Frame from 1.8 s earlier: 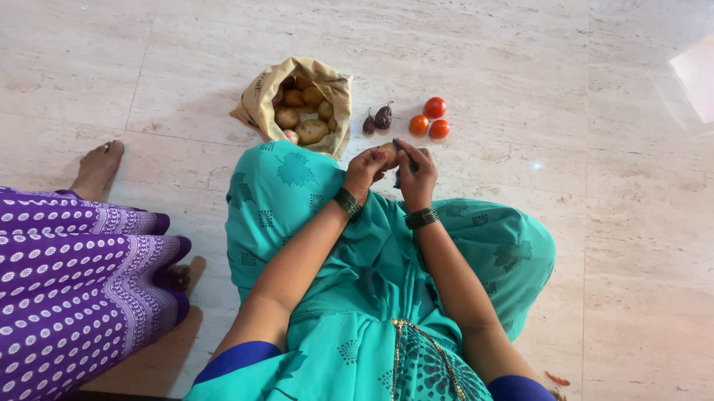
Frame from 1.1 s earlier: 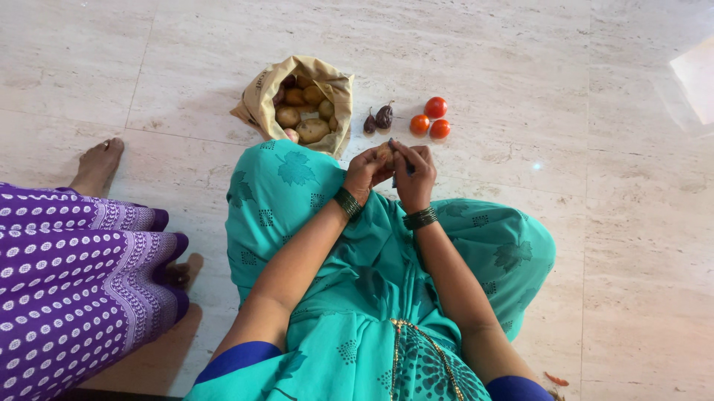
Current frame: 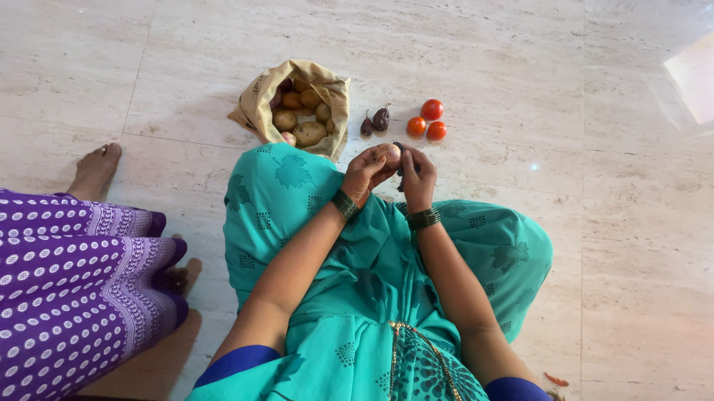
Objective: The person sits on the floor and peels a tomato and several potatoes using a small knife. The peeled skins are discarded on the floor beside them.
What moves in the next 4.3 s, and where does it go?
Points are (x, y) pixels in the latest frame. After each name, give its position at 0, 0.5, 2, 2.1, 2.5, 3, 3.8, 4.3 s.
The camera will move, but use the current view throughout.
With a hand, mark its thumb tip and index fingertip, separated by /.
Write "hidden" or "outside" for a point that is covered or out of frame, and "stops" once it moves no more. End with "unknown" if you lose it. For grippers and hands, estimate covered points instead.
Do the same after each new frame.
right hand: (406, 151)/(401, 147) (409, 151)/(399, 150) (406, 150)/(397, 147) (406, 150)/(402, 142) (399, 153)/(396, 143) (391, 160)/(388, 148) (394, 158)/(391, 145) (403, 154)/(401, 145)

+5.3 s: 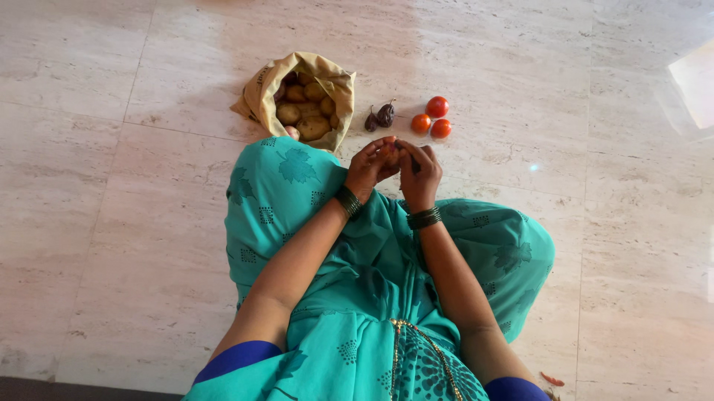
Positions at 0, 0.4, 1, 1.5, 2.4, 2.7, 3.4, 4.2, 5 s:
left hand: (387, 150)/(392, 140) (382, 146)/(387, 142) (365, 140)/(383, 138) (394, 161)/(395, 146) (395, 160)/(399, 144) (395, 158)/(395, 146) (392, 163)/(394, 147) (394, 167)/(394, 146) (387, 158)/(399, 150)
right hand: (405, 153)/(403, 142) (399, 157)/(398, 146) (395, 158)/(396, 148) (402, 153)/(402, 145) (419, 147)/(408, 145) (400, 158)/(398, 145) (416, 149)/(405, 148) stops

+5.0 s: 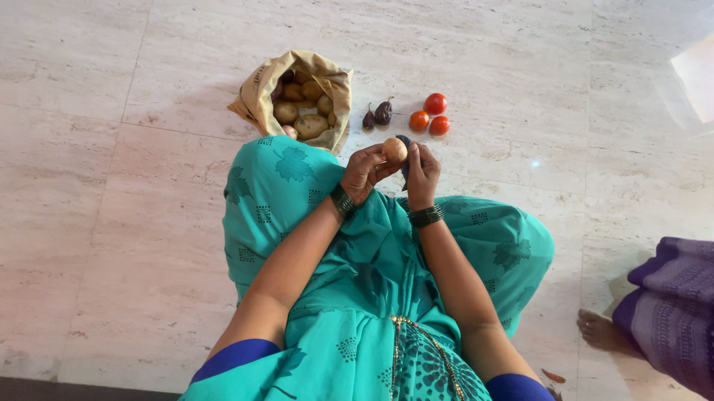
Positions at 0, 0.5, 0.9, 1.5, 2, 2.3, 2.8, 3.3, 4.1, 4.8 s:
right hand: (413, 145)/(403, 146) (406, 151)/(405, 141) (391, 158)/(390, 144) (398, 154)/(398, 142) (413, 148)/(401, 149) (393, 156)/(391, 144) (398, 154)/(398, 142) (412, 149)/(400, 147) stops

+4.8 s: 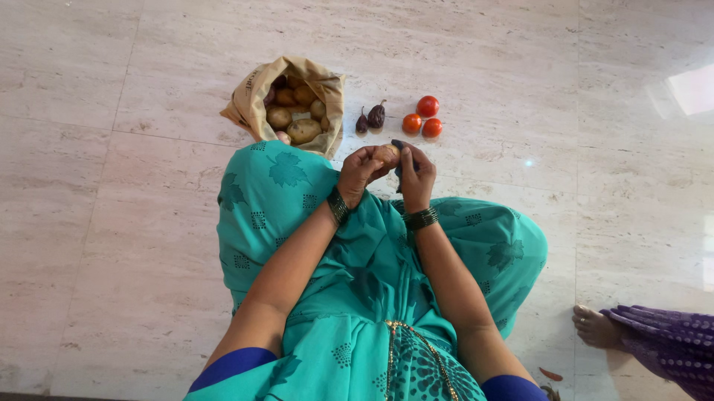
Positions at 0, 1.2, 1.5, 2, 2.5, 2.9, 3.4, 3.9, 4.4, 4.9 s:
small pinkish onion: (386, 156) (387, 152) (379, 149) (384, 152) (388, 159) (413, 173) (414, 175) (415, 184) (421, 190) (421, 190)
small dark blue cloth: (399, 162) (398, 168) (384, 161) (394, 167) (445, 156) (465, 156) (462, 155) (459, 157) (460, 163) (451, 166)
round brown potato: (318, 109) (318, 109) (318, 109) (318, 109) (318, 109) (318, 109) (318, 109) (318, 109) (326, 109) (335, 108)
left hand: (379, 160)/(384, 151) (378, 159)/(384, 151) (372, 150)/(379, 150) (377, 160)/(382, 152) (396, 163)/(378, 157) (413, 181)/(410, 164) (415, 188)/(412, 164) (415, 197)/(414, 170) (322, 111)/(317, 103) (319, 129)/(311, 110)
right hand: (405, 149)/(399, 143) (404, 150)/(395, 147) (385, 160)/(381, 147) (402, 154)/(394, 153) (458, 142)/(446, 140) (482, 142)/(470, 138) (479, 143)/(466, 141) (473, 144)/(462, 141) (473, 150)/(463, 145) (463, 152)/(454, 149)

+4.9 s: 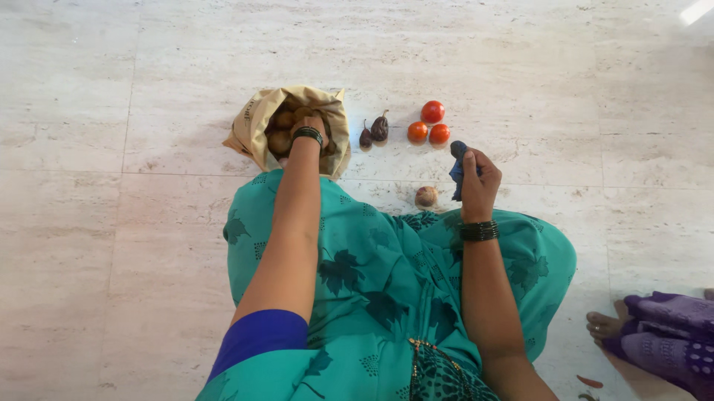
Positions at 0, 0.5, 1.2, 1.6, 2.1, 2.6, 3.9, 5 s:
small dark blue cloth: (457, 167) (454, 162) (405, 165) (410, 176) (412, 178) (400, 164) stops
round brown potato: (333, 120) (341, 118) (392, 172) (394, 169) (392, 167) (394, 165) (396, 175) (395, 167)
left hand: (324, 139)/(315, 120) (345, 106)/(344, 121) (380, 152)/(401, 157) (382, 151)/(395, 155) (377, 151)/(393, 155) (376, 149)/(398, 149) (382, 152)/(396, 158) (378, 147)/(398, 152)
right hand: (469, 152)/(459, 149) (458, 153)/(453, 146) (406, 175)/(406, 159) (415, 166)/(412, 153) (411, 171)/(413, 165) (395, 181)/(394, 163) (407, 172)/(407, 157) (401, 171)/(400, 155)

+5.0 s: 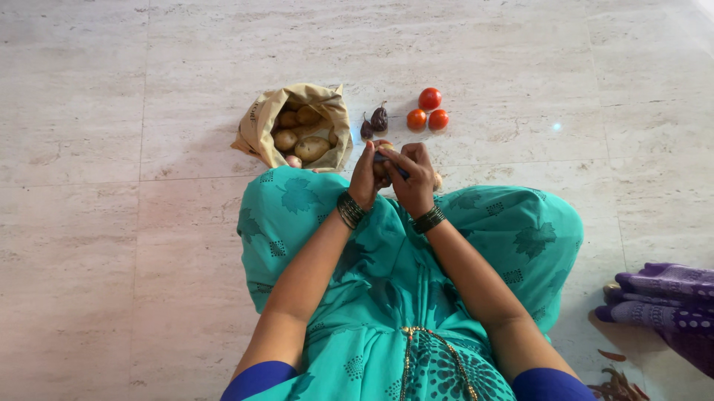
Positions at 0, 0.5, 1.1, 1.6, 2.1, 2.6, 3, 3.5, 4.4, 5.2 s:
small dark blue cloth: (387, 159) (372, 161) (394, 160) (407, 160) (398, 167) (372, 165) (402, 158) (400, 161) (387, 170) (381, 154)
round brown potato: (382, 160) (379, 154) (384, 160) (391, 164) (385, 170) (380, 162) (392, 170) (392, 173) (376, 163) hidden
left hand: (366, 143)/(388, 146) (360, 143)/(379, 149) (369, 144)/(387, 141) (375, 145)/(394, 148) (373, 147)/(390, 159) (349, 151)/(385, 162) (379, 151)/(394, 160) (380, 154)/(393, 157) (369, 153)/(375, 148) (373, 154)/(375, 155)
right hand: (388, 164)/(384, 148) (376, 174)/(372, 157) (393, 159)/(392, 146) (406, 150)/(400, 151) (394, 162)/(393, 151) (373, 178)/(369, 166) (401, 151)/(400, 147) (399, 154)/(399, 145) (382, 167)/(385, 160) (382, 168)/(374, 153)

